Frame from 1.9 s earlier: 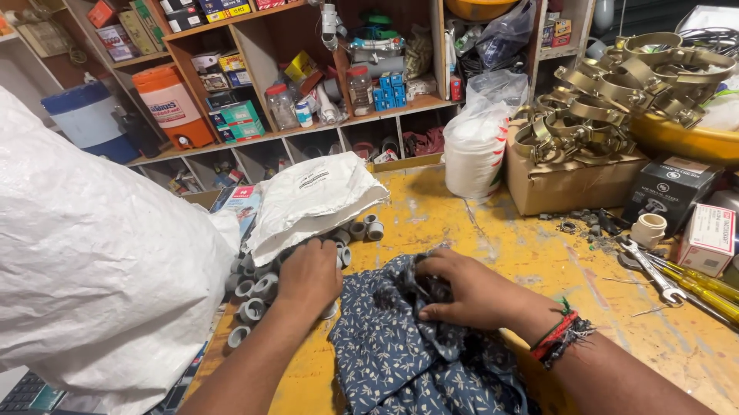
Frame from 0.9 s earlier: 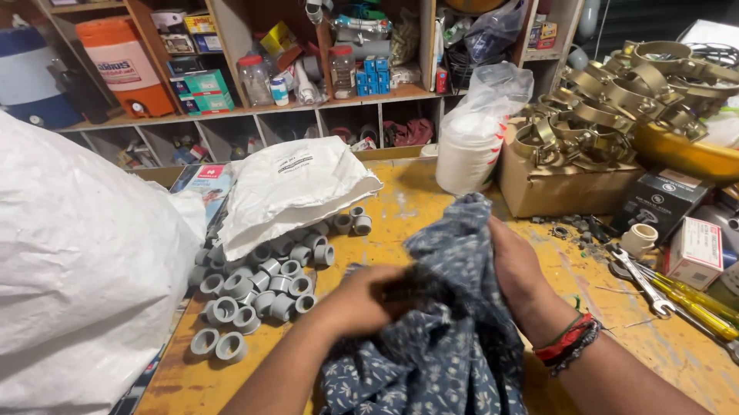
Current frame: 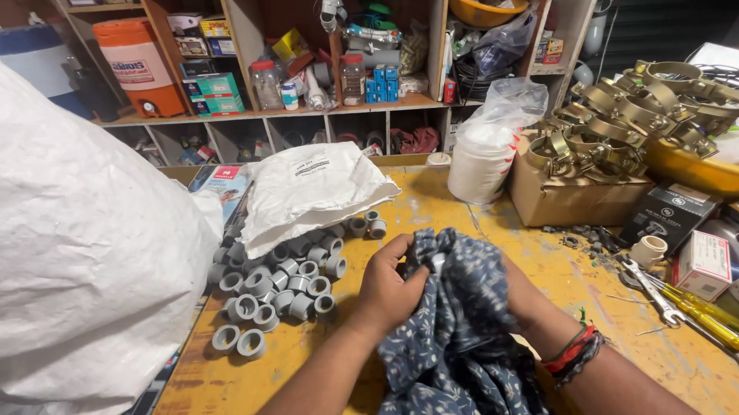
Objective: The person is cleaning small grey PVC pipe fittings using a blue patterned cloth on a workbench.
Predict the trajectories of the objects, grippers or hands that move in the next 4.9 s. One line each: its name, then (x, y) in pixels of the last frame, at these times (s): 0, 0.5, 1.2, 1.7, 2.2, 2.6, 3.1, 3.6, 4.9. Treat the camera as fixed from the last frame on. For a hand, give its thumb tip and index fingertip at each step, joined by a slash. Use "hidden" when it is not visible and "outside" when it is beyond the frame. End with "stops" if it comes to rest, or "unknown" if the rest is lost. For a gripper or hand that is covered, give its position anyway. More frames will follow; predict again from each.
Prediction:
blue patterned cloth: (456, 323) (441, 334) (441, 332) (448, 342) (444, 340) (447, 315) (439, 303) (437, 302) (448, 332)
grey PVC pipe fitting: (436, 263) hidden hidden hidden hidden (460, 258) hidden hidden hidden
left hand: (431, 268)/(433, 247) (426, 273)/(427, 264) (424, 268)/(417, 268) (450, 285)/(454, 275) (444, 287)/(445, 277) (393, 237)/(417, 238) (414, 258)/(445, 249) (382, 228)/(416, 218) (443, 278)/(445, 261)
right hand: (455, 259)/(437, 248) (439, 293)/(429, 273) (440, 289)/(434, 257) (440, 288)/(438, 276) (441, 279)/(437, 270) (476, 242)/(461, 231) (426, 287)/(416, 261) (422, 281)/(411, 248) (473, 246)/(454, 247)

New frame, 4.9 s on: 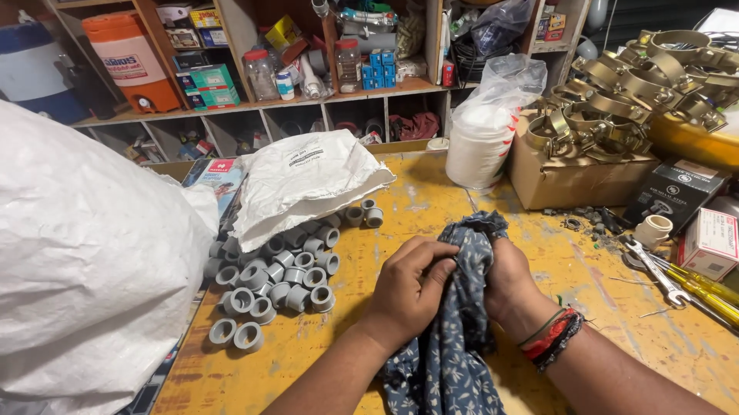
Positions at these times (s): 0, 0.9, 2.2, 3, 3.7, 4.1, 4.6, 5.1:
blue patterned cloth: (457, 323) (458, 321) (431, 333) (428, 329) (436, 325) (457, 306) (482, 287) (466, 293)
grey PVC pipe fitting: hidden hidden hidden hidden (369, 242) (444, 234) (499, 206) (468, 219)
small white plastic bag with printed label: (308, 182) (308, 182) (308, 182) (325, 174) (315, 182) stops
left hand: (451, 268)/(452, 251) (409, 239)/(412, 225) (419, 235)/(424, 238) (296, 177)/(274, 160) (359, 239)/(357, 234) (422, 231)/(421, 230) (402, 235)/(409, 246) (413, 236)/(436, 237)
right hand: (481, 234)/(461, 235) (472, 235)/(460, 232) (448, 278)/(426, 257) (428, 278)/(409, 265) (449, 249)/(431, 242) (476, 235)/(454, 235) (509, 215)/(497, 192) (496, 224)/(480, 208)

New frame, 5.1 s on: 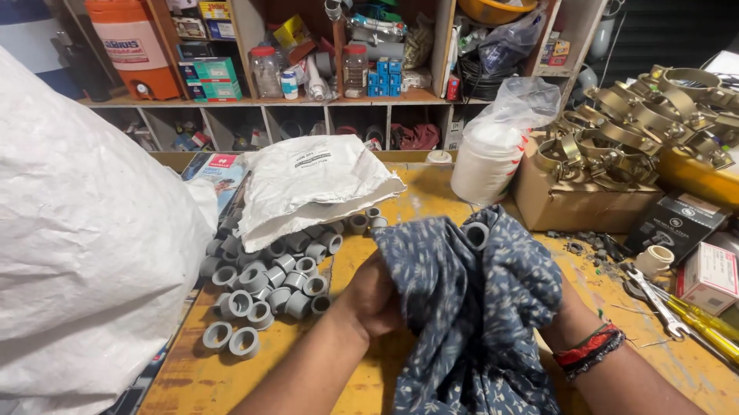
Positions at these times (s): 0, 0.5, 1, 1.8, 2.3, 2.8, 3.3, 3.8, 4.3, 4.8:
blue patterned cloth: (471, 314) (464, 320) (460, 317) (452, 335) (452, 341) (464, 339) (464, 334) stops
grey PVC pipe fitting: (476, 235) (469, 240) (460, 246) hidden hidden hidden (467, 267) (456, 268) (445, 268) hidden
left hand: (421, 248)/(446, 251) (409, 237)/(438, 253) (416, 248)/(438, 247) (430, 275)/(435, 261) (429, 267)/(423, 258) (430, 277)/(437, 261) (448, 260)/(452, 269) (438, 268)/(439, 266) (438, 256)/(456, 260) (432, 260)/(435, 262)
right hand: (506, 243)/(489, 224) (484, 252)/(471, 236) (479, 253)/(462, 242) (469, 268)/(453, 260) (456, 277)/(440, 267) (459, 280)/(443, 268) (469, 277)/(458, 265) (460, 308)/(452, 271) (456, 290)/(455, 279) (455, 292)/(445, 257)

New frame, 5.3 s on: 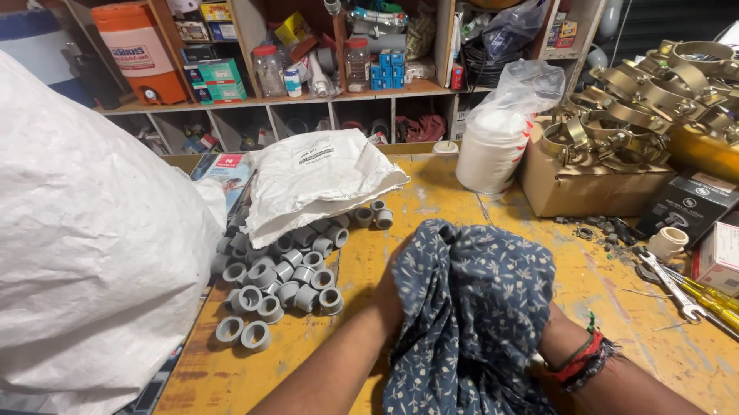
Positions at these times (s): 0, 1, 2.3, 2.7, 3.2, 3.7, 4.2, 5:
blue patterned cloth: (471, 320) (476, 317) (482, 321) (458, 319) (452, 319) (458, 320) (456, 344) (469, 333)
left hand: (434, 250)/(445, 232) (437, 252)/(451, 238) (446, 270)/(464, 233) (350, 204)/(334, 182) (331, 206)/(308, 189) (343, 271)/(330, 269) (363, 249)/(359, 241) (457, 245)/(450, 235)
right hand: (470, 283)/(457, 256) (479, 285)/(467, 249) (458, 265)/(448, 222) (495, 285)/(486, 251) (504, 296)/(497, 263) (503, 305)/(496, 275) (548, 333)/(541, 303) (526, 327)/(517, 303)

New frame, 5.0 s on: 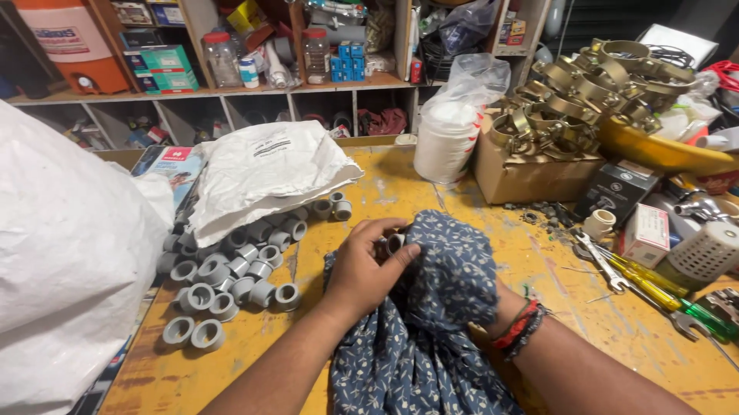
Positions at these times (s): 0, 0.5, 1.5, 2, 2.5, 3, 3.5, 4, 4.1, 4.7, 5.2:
blue patterned cloth: (421, 320) (420, 311) (413, 309) (432, 318) (430, 331) (423, 315) (424, 310) (411, 320) (411, 317) (400, 319) (400, 322)
grey PVC pipe fitting: (396, 243) (386, 240) (363, 231) (353, 215) (354, 215) (369, 223) (385, 231) (412, 234) (410, 233) (395, 228) (401, 238)
left hand: (402, 235)/(396, 225) (380, 219)/(387, 238) (351, 207)/(360, 219) (332, 203)/(355, 203) (336, 204)/(354, 199) (379, 219)/(395, 226) (373, 216)/(392, 228) (397, 240)/(401, 249) (397, 242)/(400, 247) (379, 225)/(395, 243) (389, 227)/(400, 248)
right hand: (473, 312)/(466, 289) (448, 294)/(440, 274) (400, 262)/(399, 228) (468, 252)/(461, 244) (453, 359)/(466, 344) (390, 249)/(389, 214) (440, 220)/(421, 203) (417, 236)/(411, 239) (429, 230)/(415, 230) (398, 246)/(406, 233) (415, 248)/(412, 229)

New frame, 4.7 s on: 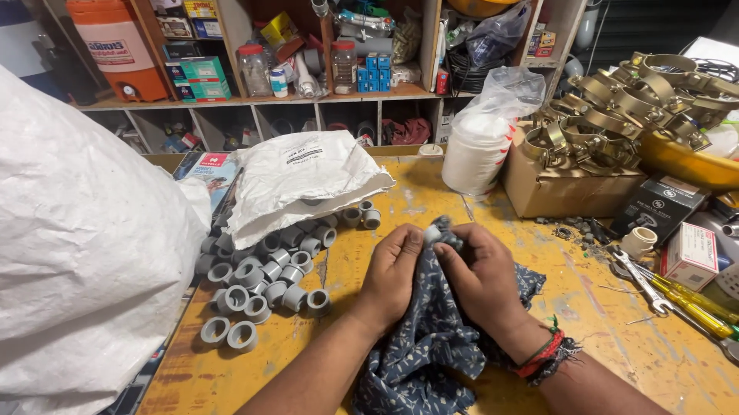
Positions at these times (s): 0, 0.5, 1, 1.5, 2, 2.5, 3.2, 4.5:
grey PVC pipe fitting: (432, 235) (438, 246) (436, 246) (435, 252) (441, 246) (437, 257) (438, 251) (421, 239)
left hand: (417, 232)/(431, 250) (426, 234)/(436, 255) (429, 243)/(432, 258) (431, 249)/(432, 256) (433, 255)/(436, 252) (436, 253)/(435, 257) (431, 257)/(431, 261) (419, 243)/(423, 229)
right hand: (435, 253)/(443, 240) (453, 256)/(451, 236) (448, 257)/(450, 246) (449, 259)/(451, 247) (449, 255)/(449, 249) (446, 261)/(452, 247) (447, 258)/(446, 252) (429, 274)/(421, 239)

